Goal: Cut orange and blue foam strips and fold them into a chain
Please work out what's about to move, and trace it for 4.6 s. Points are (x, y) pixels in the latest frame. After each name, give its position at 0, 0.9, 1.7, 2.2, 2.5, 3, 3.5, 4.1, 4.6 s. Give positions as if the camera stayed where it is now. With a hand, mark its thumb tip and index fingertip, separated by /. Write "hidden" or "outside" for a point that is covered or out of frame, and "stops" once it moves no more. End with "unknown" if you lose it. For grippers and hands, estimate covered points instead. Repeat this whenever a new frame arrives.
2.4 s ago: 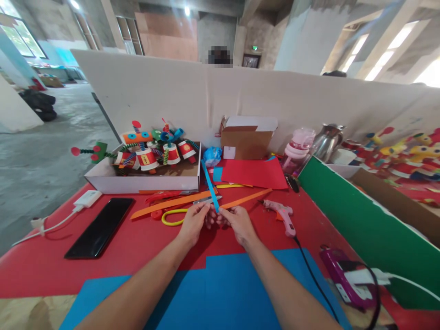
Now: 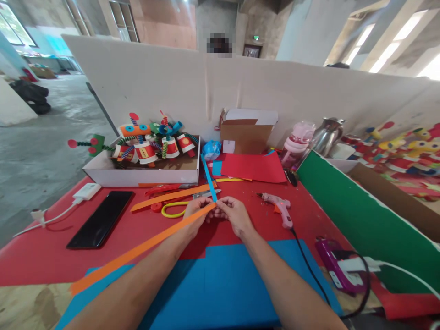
joined orange and blue foam strips: (215, 203) (218, 201) (217, 201) (223, 196) (217, 199) (217, 202) (216, 203) (218, 201) (219, 210)
right hand: (215, 201)/(217, 204) (217, 200)/(219, 204) (217, 198)/(218, 204) (224, 194)/(224, 198) (217, 199)/(218, 202) (216, 199)/(218, 206) (215, 201)/(218, 209) (218, 198)/(221, 203) (223, 195)/(219, 198)

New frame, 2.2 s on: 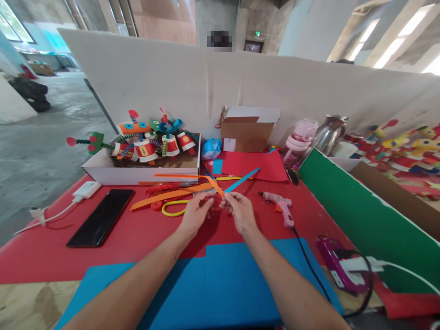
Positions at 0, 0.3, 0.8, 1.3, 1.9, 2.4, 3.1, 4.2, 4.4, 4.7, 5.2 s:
joined orange and blue foam strips: (223, 194) (218, 197) (218, 201) (216, 202) (219, 200) (220, 208) (216, 205) (214, 201) stops
left hand: (216, 198)/(216, 197) (217, 198)/(214, 203) (217, 200)/(213, 205) (217, 201)/(210, 203) (217, 198)/(214, 203) (219, 209)/(215, 213) (218, 206)/(212, 208) (216, 200)/(211, 204) (216, 200)/(212, 205) (217, 201)/(212, 205) (218, 202)/(216, 206)
right hand: (224, 192)/(225, 197) (217, 198)/(218, 200) (217, 198)/(219, 204) (215, 200)/(218, 207) (219, 197)/(221, 201) (224, 194)/(220, 196) (220, 198)/(219, 196) (217, 203)/(217, 202) (217, 199)/(217, 201) stops

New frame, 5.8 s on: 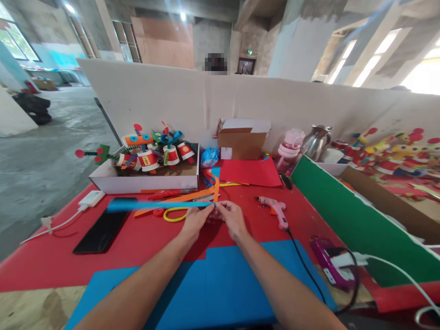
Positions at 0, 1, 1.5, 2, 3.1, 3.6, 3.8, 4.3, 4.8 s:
joined orange and blue foam strips: (214, 204) (215, 205) (217, 210) (219, 209) (223, 199) (216, 202) (217, 203) (215, 202) (220, 202)
right hand: (215, 202)/(216, 206) (214, 208)/(216, 208) (214, 207)/(220, 210) (216, 208)/(222, 210) (222, 199)/(225, 202) (222, 201)/(223, 203) (221, 202)/(220, 204) (217, 202)/(219, 207) (220, 199)/(219, 203)

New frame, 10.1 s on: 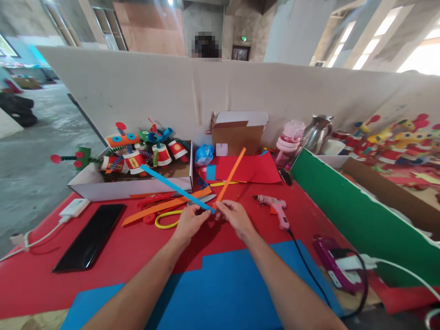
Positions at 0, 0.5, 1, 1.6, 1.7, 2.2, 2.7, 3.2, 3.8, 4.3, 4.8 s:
right hand: (214, 202)/(217, 210) (210, 210)/(214, 213) (213, 209)/(218, 212) (215, 202)/(217, 206) (218, 201)/(218, 203) (213, 205)/(214, 211) stops

